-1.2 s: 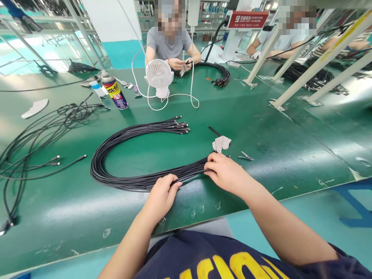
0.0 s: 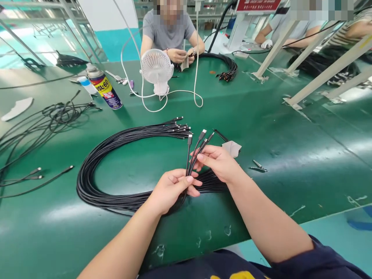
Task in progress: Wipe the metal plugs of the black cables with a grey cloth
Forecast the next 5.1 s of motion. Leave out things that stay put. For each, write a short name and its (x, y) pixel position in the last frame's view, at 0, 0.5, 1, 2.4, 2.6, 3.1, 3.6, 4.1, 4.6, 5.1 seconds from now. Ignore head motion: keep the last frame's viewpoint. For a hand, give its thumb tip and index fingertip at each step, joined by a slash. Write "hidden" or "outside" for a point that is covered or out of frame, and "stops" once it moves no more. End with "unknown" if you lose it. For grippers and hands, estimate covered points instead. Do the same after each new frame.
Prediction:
small bunch of black cables: (191, 164) (192, 165) (192, 167) (193, 170) (193, 170) (195, 172) (196, 164) (194, 166) (196, 169) (195, 172)
grey cloth: (232, 148) (232, 148) (232, 148) (232, 148) (232, 148) (232, 148) (232, 148) (219, 137) (201, 154) (198, 159)
left hand: (197, 177)/(198, 177) (198, 181)/(198, 181) (199, 181)/(200, 177) (197, 175)/(194, 180) (196, 175)/(193, 180) (198, 176)/(194, 184) (205, 155)/(204, 160) (202, 161)/(202, 162) (205, 167)/(207, 162) (204, 168)/(209, 167)
right hand: (195, 156)/(191, 155) (193, 160)/(190, 158) (185, 163)/(182, 163) (186, 161)/(186, 168) (187, 161)/(185, 167) (192, 154)/(187, 154) (219, 131)/(204, 135) (224, 135)/(218, 138) (206, 153)/(205, 155) (198, 162)/(200, 164)

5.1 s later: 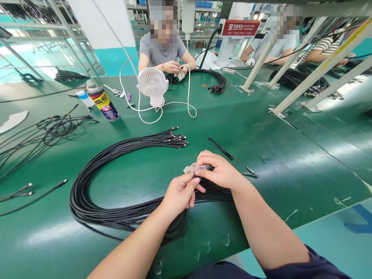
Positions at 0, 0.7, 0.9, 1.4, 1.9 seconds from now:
grey cloth: (194, 168) (191, 167) (190, 167) (195, 161) (196, 163)
left hand: (200, 177)/(205, 175) (198, 172)/(196, 190) (198, 172)/(195, 189) (196, 170)/(193, 188) (201, 172)/(197, 191)
right hand: (194, 172)/(196, 174) (196, 160)/(200, 171) (196, 162)/(199, 170) (200, 154)/(197, 168) (197, 161)/(201, 169)

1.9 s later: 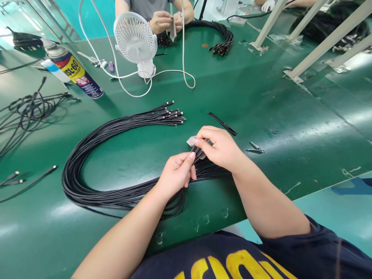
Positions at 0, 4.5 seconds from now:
grey cloth: (194, 142) (208, 130)
left hand: (199, 151)/(195, 171) (193, 152)/(191, 156)
right hand: (194, 139)/(199, 148) (189, 146)/(196, 143)

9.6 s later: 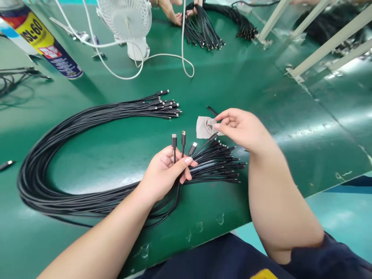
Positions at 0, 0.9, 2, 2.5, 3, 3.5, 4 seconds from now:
grey cloth: hidden (195, 140) (195, 144) (191, 138) (195, 138) (196, 141) (199, 134)
left hand: (199, 157)/(183, 161) (201, 160)/(188, 162) (198, 153)/(193, 162) (198, 152)/(191, 159) (197, 152)/(192, 159) (198, 153)/(190, 161) (195, 151)/(189, 159)

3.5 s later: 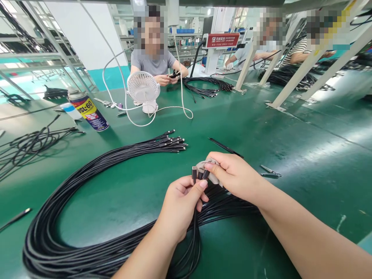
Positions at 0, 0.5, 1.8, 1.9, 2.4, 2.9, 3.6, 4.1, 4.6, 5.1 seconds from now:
grey cloth: (208, 170) (208, 163) (207, 156) (210, 149) (210, 151) (203, 163) (196, 170) (199, 168) (202, 169) (202, 169)
left hand: (212, 179)/(205, 190) (208, 177)/(203, 188) (206, 178)/(205, 186) (207, 177)/(205, 186) (205, 174)/(205, 185) (203, 173)/(198, 177) (207, 178)/(199, 177) (202, 176)/(195, 178) (202, 180)/(200, 178) (202, 180)/(198, 179)
right hand: (204, 163)/(215, 175) (210, 157)/(213, 165) (213, 152)/(214, 159) (217, 147)/(218, 153) (214, 143)/(215, 153) (203, 158)/(200, 168) (198, 169)/(196, 177) (199, 167)/(198, 174) (198, 173)/(202, 175) (197, 169)/(201, 176)

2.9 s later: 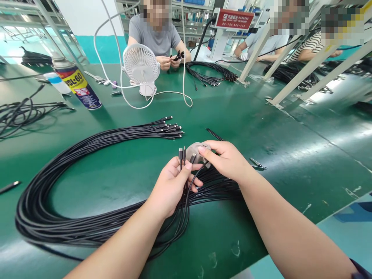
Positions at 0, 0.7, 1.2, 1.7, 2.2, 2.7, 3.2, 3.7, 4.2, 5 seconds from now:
grey cloth: (197, 151) (190, 157) (193, 156) (196, 156) (196, 157) (198, 157) (201, 154) (204, 147) (203, 155) (204, 161)
left hand: (197, 160)/(191, 164) (199, 165)/(192, 163) (195, 163)/(188, 164) (194, 167)/(192, 165) (194, 167)/(191, 166) (194, 167)/(192, 166) (203, 166)/(200, 168) (202, 165)/(198, 171) (205, 167)/(202, 170) (202, 163)/(200, 176)
right hand: (198, 146)/(194, 156) (192, 156)/(189, 163) (193, 154)/(191, 161) (191, 160)/(195, 162) (191, 156)/(194, 163) (190, 160)/(198, 163) (197, 152)/(199, 160) (203, 145)/(204, 153) (196, 157)/(200, 162) (199, 163)/(207, 169)

